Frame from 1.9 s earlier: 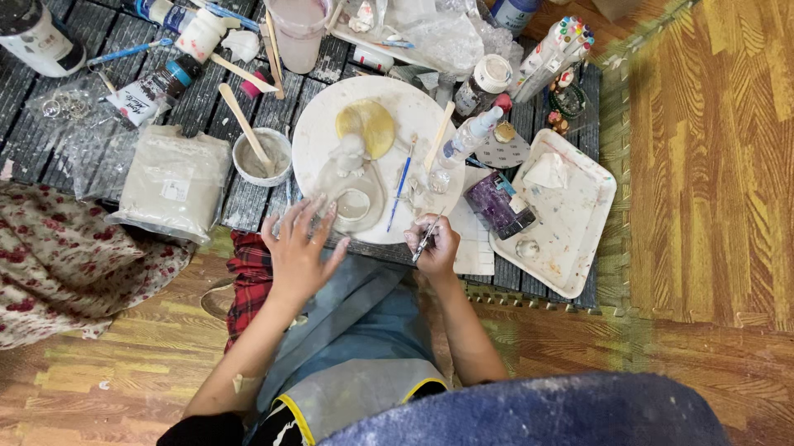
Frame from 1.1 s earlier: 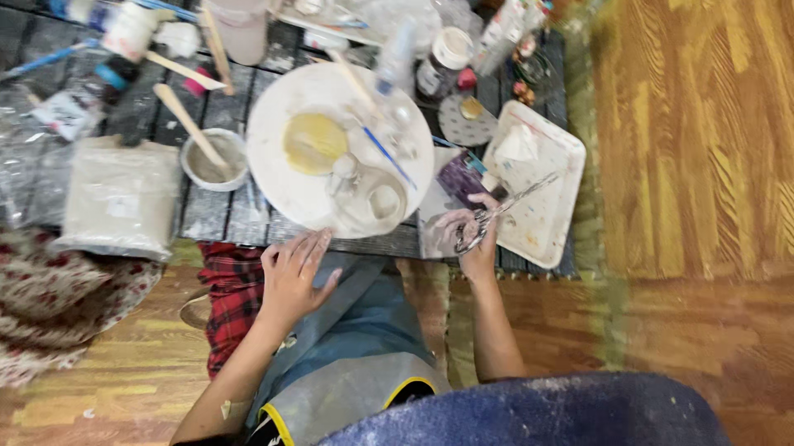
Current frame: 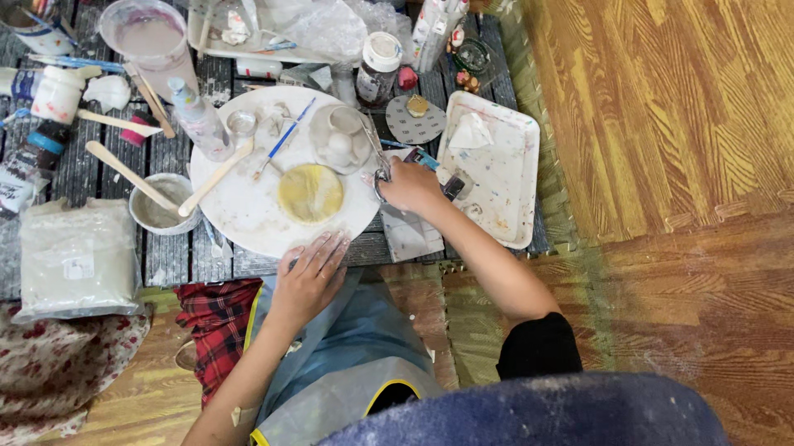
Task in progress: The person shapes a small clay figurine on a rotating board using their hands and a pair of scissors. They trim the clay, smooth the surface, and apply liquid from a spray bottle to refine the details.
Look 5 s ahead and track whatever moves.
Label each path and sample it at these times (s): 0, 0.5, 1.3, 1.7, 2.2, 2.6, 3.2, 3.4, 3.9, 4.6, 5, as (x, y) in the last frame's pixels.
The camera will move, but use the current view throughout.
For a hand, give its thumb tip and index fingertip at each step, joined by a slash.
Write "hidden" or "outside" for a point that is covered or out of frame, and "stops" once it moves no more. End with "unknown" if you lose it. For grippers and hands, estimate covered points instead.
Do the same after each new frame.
metal scissors: (380, 161) (371, 153) (381, 157) (391, 164) (399, 174) (405, 196) (401, 198) (402, 199) (421, 209) (389, 206) (391, 213)
gray clay figurine: (341, 136) (339, 138) (344, 142) (345, 147) (352, 158) (352, 175) (352, 178) (351, 179) (346, 192) (305, 225) (254, 215)
left hand: (341, 271)/(345, 241) (341, 270)/(344, 241) (340, 270)/(343, 244) (328, 271)/(331, 247) (318, 282)/(314, 253) (297, 285)/(281, 250) (293, 284)/(278, 252) (293, 284)/(278, 251) (262, 267)/(241, 234) (323, 265)/(309, 244) (364, 195)/(345, 164)
right hand: (371, 179)/(398, 167) (371, 178)/(393, 172) (388, 184)/(401, 173) (402, 188)/(415, 164) (416, 201)/(423, 170) (396, 220)/(425, 198) (421, 223)/(422, 201) (420, 220)/(421, 198) (441, 231)/(438, 207) (415, 236)/(409, 203) (411, 243)/(416, 202)

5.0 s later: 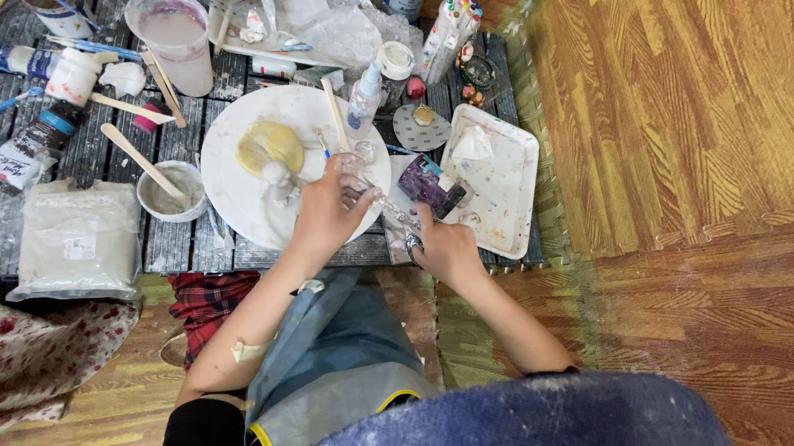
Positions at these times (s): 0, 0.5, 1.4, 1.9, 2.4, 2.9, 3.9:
metal scissors: (397, 213) (406, 227) (365, 241) (368, 233) (372, 217) (384, 220) (382, 227)
gray clay figurine: (284, 201) (284, 201) (266, 203) (286, 207) (297, 210) (305, 208) (333, 203)
left hand: (375, 191)/(360, 160) (355, 189)/(354, 175) (261, 247)/(224, 210) (298, 262)/(282, 231) (304, 248)/(291, 227) (315, 253)/(301, 221) (345, 263)/(346, 235)
right hand: (414, 244)/(421, 204) (422, 254)/(421, 221) (357, 276)/(367, 237) (359, 262)/(377, 232) (359, 243)/(379, 215) (373, 248)/(395, 214) (372, 256)/(392, 222)

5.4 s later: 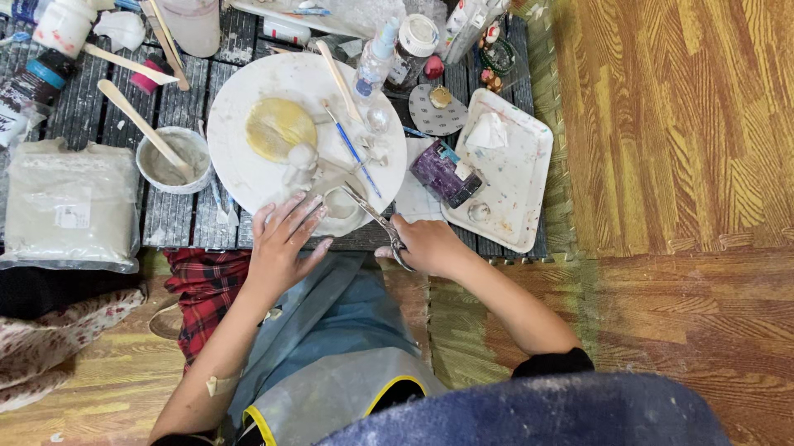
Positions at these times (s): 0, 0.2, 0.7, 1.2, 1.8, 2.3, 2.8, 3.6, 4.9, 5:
metal scissors: (383, 224) (384, 223) (389, 212) (369, 218) (371, 214) (393, 209) (400, 223) (426, 215) stops
gray clay figurine: (325, 191) (324, 191) (319, 193) (306, 192) (303, 189) (291, 180) (291, 180) (291, 180) (308, 193) (311, 191)
left hand: (327, 241)/(320, 214) (326, 241)/(319, 214) (317, 239)/(310, 208) (300, 229)/(295, 203) (299, 225)/(292, 200) (352, 217)/(323, 167) (378, 202)/(373, 188) (358, 164)/(369, 137) (320, 233)/(293, 202) (317, 236)/(299, 208)
right hand: (395, 250)/(400, 221) (400, 248)/(401, 223) (395, 248)/(411, 214) (397, 242)/(381, 208) (383, 241)/(385, 214) (420, 226)/(416, 200) (424, 242)/(424, 223) (432, 243)/(452, 207) (357, 232)/(359, 206) (349, 229)/(349, 197)

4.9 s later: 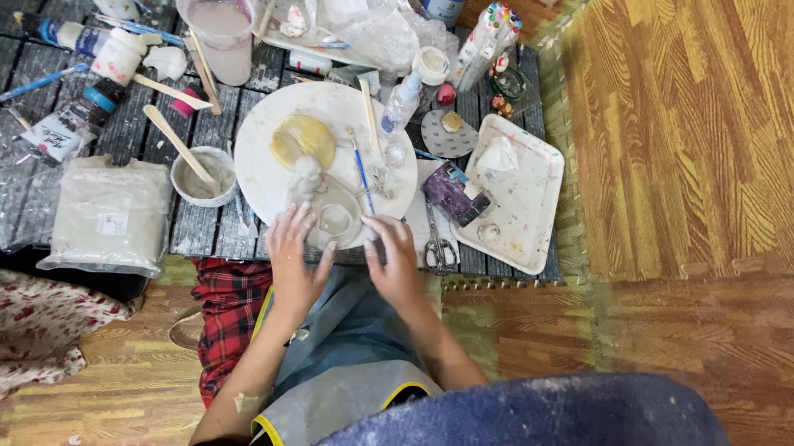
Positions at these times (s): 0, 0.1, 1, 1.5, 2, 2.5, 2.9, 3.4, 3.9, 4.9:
left hand: (333, 245)/(309, 214) (330, 247)/(314, 220) (337, 245)/(294, 212) (345, 254)/(320, 222) (347, 234)/(328, 204) (318, 240)/(305, 209) (340, 238)/(325, 210) (335, 238)/(321, 214) (331, 234)/(321, 219) (331, 236)/(319, 221)
right hand: (367, 245)/(370, 220) (360, 242)/(362, 212) (353, 268)/(341, 231) (355, 267)/(355, 230) (381, 245)/(384, 220) (383, 239)/(380, 218) (362, 204)/(353, 190) (357, 217)/(337, 197) (360, 225)/(334, 212) (361, 222)/(337, 207)

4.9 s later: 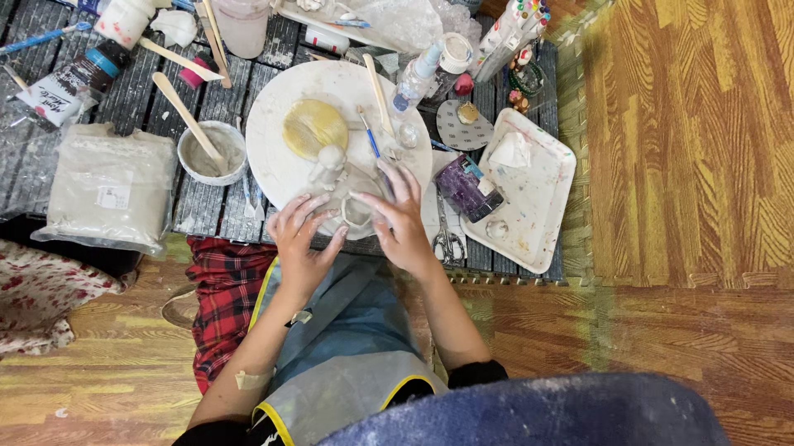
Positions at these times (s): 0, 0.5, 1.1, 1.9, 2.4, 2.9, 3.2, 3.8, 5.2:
small clear spray bottle: (417, 79) (417, 79) (417, 79) (417, 79) (444, 103) (366, 237) (347, 244) (389, 204) (419, 237)
gray clay figurine: (345, 195) (345, 195) (338, 198) (343, 199) (326, 190) stops
left hand: (344, 229)/(333, 214) (345, 232)/(330, 213) (344, 237)/(325, 205) (351, 257)/(330, 223) (330, 254)/(314, 226) (316, 243)/(298, 216) (318, 242)/(298, 212) (330, 238)/(306, 201) (346, 258)/(335, 228)
right hand: (376, 217)/(353, 201) (372, 230)/(349, 217) (379, 229)/(373, 207) (374, 249)/(376, 220) (415, 110)/(468, 68) (365, 230)/(338, 188) (356, 239)/(320, 206) (385, 209)/(378, 158) (399, 213)/(431, 167)

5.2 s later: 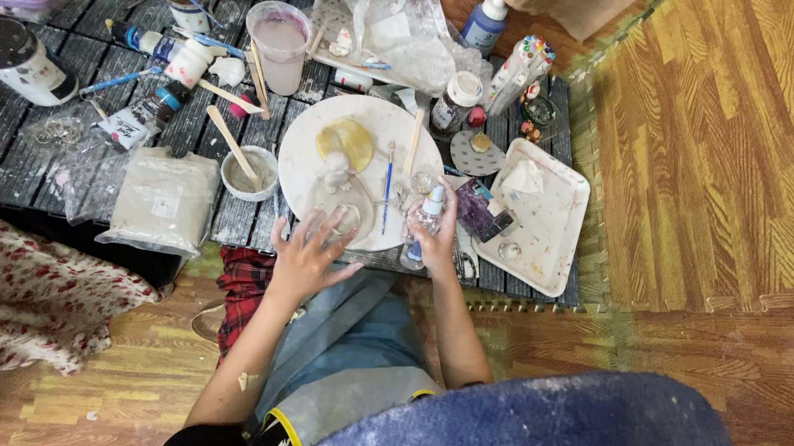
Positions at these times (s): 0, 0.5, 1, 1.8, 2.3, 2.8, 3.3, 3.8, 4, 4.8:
small clear spray bottle: (424, 225) (427, 220) (427, 216) (428, 213) (431, 213) stops
left hand: (359, 260)/(351, 230) (347, 250)/(337, 214) (347, 247)/(336, 214) (356, 262)/(340, 227) (390, 250)/(369, 209) (372, 243)/(358, 209) (371, 244)/(358, 216) (360, 232)/(350, 197) (347, 218)/(342, 196) (354, 199)/(356, 190)

